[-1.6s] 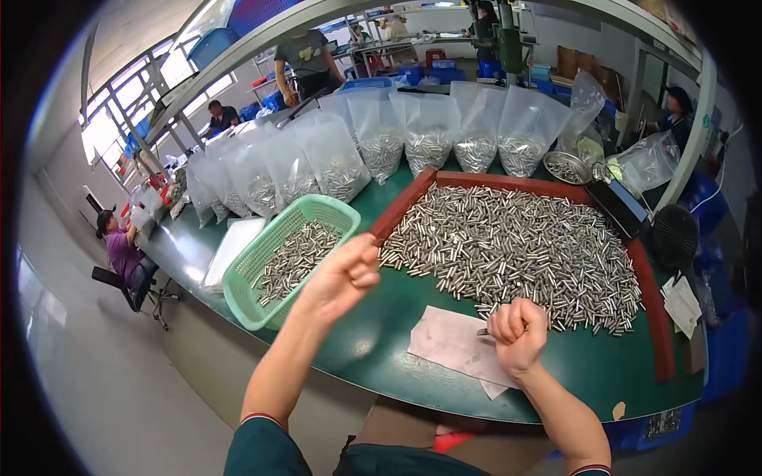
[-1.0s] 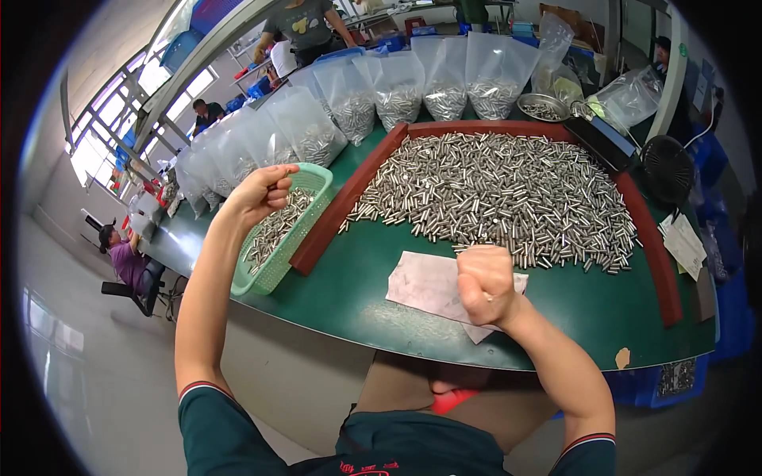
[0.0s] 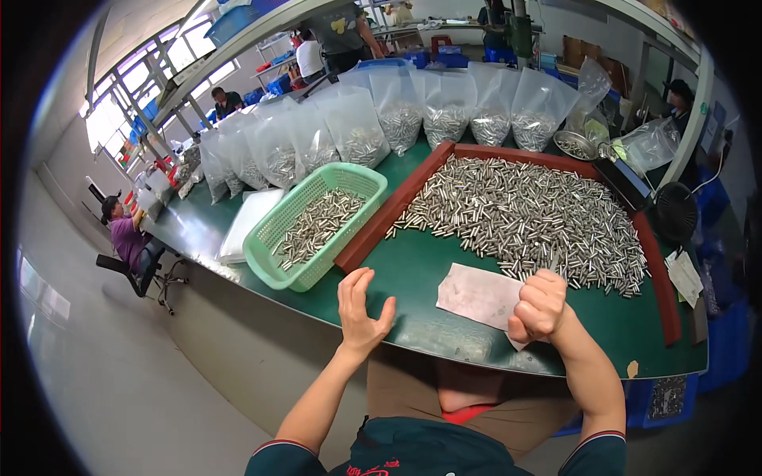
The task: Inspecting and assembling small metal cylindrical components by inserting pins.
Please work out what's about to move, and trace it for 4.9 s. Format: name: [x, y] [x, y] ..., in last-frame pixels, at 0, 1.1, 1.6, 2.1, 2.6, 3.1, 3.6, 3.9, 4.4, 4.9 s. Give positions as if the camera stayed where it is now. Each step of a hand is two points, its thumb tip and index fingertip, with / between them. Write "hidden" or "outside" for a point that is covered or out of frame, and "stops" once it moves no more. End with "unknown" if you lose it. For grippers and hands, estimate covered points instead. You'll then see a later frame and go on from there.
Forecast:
left hand: [386, 299]/[369, 272] [426, 268]/[426, 249] [462, 241]/[453, 239] [453, 248]/[454, 243] [470, 267]/[471, 262] [484, 294]/[487, 284] [483, 292]/[483, 283] [483, 292]/[484, 284] [482, 291]/[481, 286] [486, 289]/[488, 283]
right hand: [509, 312]/[534, 315] [522, 281]/[537, 285] [545, 238]/[544, 261] [525, 246]/[529, 262] [545, 245]/[540, 269] [538, 241]/[537, 273] [531, 240]/[532, 275] unknown

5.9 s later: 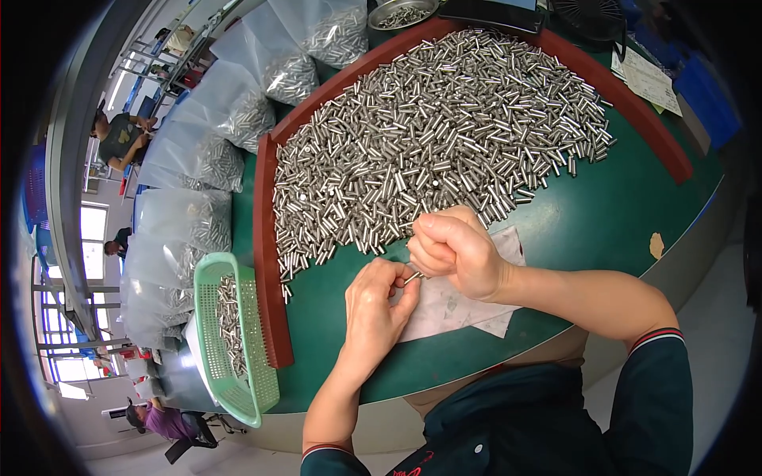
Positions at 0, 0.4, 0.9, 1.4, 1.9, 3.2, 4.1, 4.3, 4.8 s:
small bunch of silver metal cylinders: [412, 277] [412, 277] [412, 279] [412, 281] [407, 282] [382, 263] [415, 280] stops
left hand: [412, 282]/[402, 280] [412, 284]/[402, 280] [413, 285]/[403, 281] [412, 286]/[404, 282] [412, 285]/[404, 279] [380, 269]/[386, 256] [413, 293]/[408, 276] [407, 290]/[402, 278] [407, 289]/[403, 281]

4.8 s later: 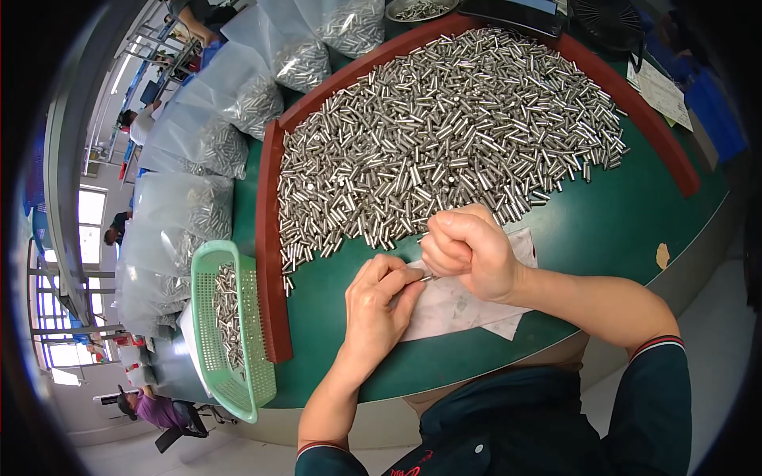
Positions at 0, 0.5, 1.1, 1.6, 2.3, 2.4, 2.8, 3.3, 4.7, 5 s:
small bunch of silver metal cylinders: [425, 278] [426, 279] [415, 274] [405, 271] [386, 261] [389, 263] [383, 263] [380, 264] hidden hidden
silver metal cylinder: hidden hidden hidden hidden hidden hidden hidden hidden [387, 253] [421, 279]
left hand: [417, 287]/[413, 278] [417, 287]/[413, 279] [415, 288]/[413, 281] [401, 278]/[399, 255] [372, 254]/[398, 248] [373, 256]/[398, 249] [371, 256]/[396, 249] [369, 256]/[392, 251] [378, 263]/[372, 262] [409, 288]/[406, 283]
right hand: [437, 217]/[470, 256] [437, 221]/[470, 261] [426, 240]/[460, 274] [423, 230]/[457, 268] [435, 218]/[469, 257] [436, 220]/[470, 259] unknown

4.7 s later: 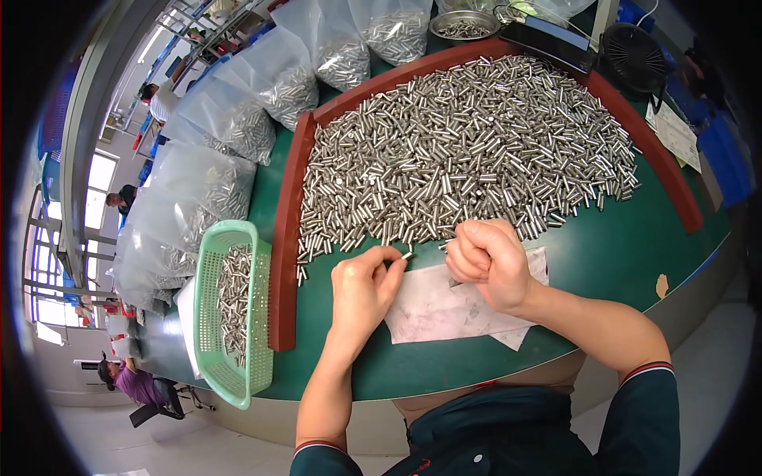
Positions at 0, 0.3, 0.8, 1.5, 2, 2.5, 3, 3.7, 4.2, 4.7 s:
silver metal cylinder: [406, 256] [437, 284] [437, 284] [421, 270] [407, 258] hidden hidden hidden hidden hidden
silver metal cylinder: hidden hidden hidden hidden hidden hidden [408, 249] [431, 275] [431, 282] [436, 282]
left hand: [397, 265]/[391, 263] [424, 291]/[422, 287] [424, 290]/[422, 287] [427, 289]/[421, 291] [399, 258]/[415, 252] [390, 248]/[387, 252] [404, 256]/[395, 259] [437, 285]/[410, 282] [426, 287]/[413, 284] [429, 289]/[422, 285]
right hand: [463, 223]/[488, 264] [467, 228]/[489, 269] [465, 237]/[484, 276] [446, 250]/[470, 286] [460, 232]/[482, 273] unknown

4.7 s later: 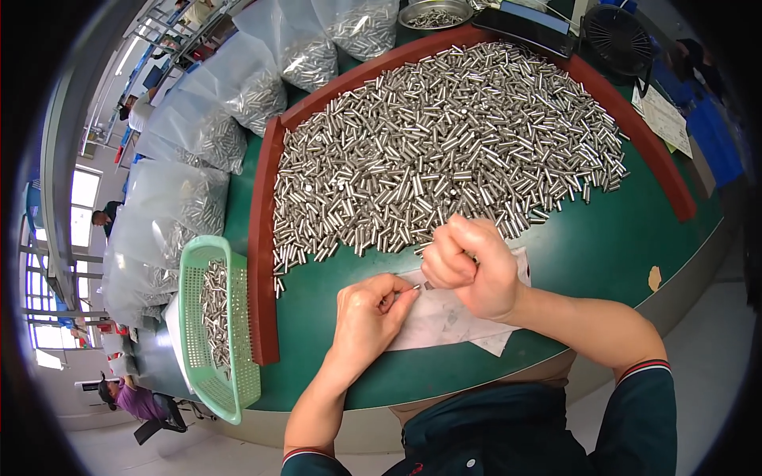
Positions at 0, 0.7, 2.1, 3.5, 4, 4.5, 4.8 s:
silver metal cylinder: [416, 288] [418, 289] [377, 270] hidden hidden hidden hidden
silver metal cylinder: hidden hidden hidden [423, 285] [408, 279] [391, 271] [388, 266]
left hand: [408, 295]/[401, 292] [410, 295]/[405, 294] [368, 262]/[385, 261] [412, 295]/[409, 291] [414, 292]/[408, 295] [382, 273]/[390, 276] [378, 267]/[394, 265]
right hand: [452, 216]/[473, 270] [441, 222]/[465, 272] [433, 214]/[464, 255] unknown

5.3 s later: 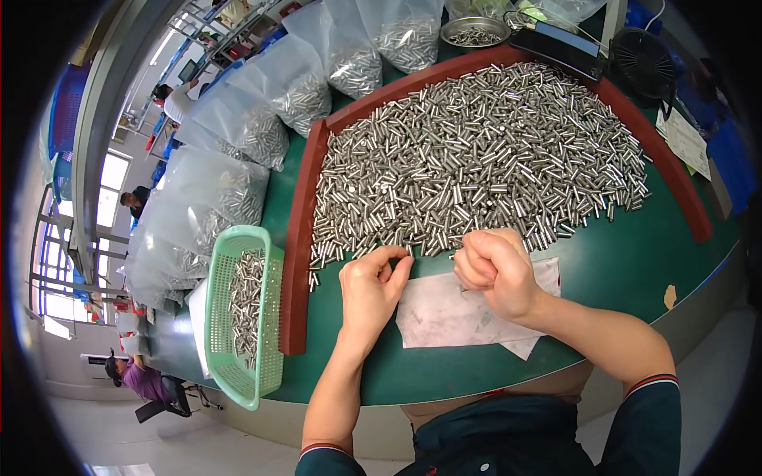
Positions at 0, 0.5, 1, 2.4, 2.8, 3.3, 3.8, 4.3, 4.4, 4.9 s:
silver metal cylinder: [408, 251] [401, 259] [447, 296] [447, 295] [443, 297] [448, 294] [454, 290] [455, 290] [453, 289] hidden
left hand: [403, 263]/[398, 255] [397, 266]/[395, 264] [441, 302]/[438, 295] [443, 303]/[439, 294] [443, 304]/[439, 294] [446, 302]/[442, 291] [447, 300]/[444, 291] [448, 300]/[445, 292] [448, 299]/[445, 292] [454, 295]/[446, 294]

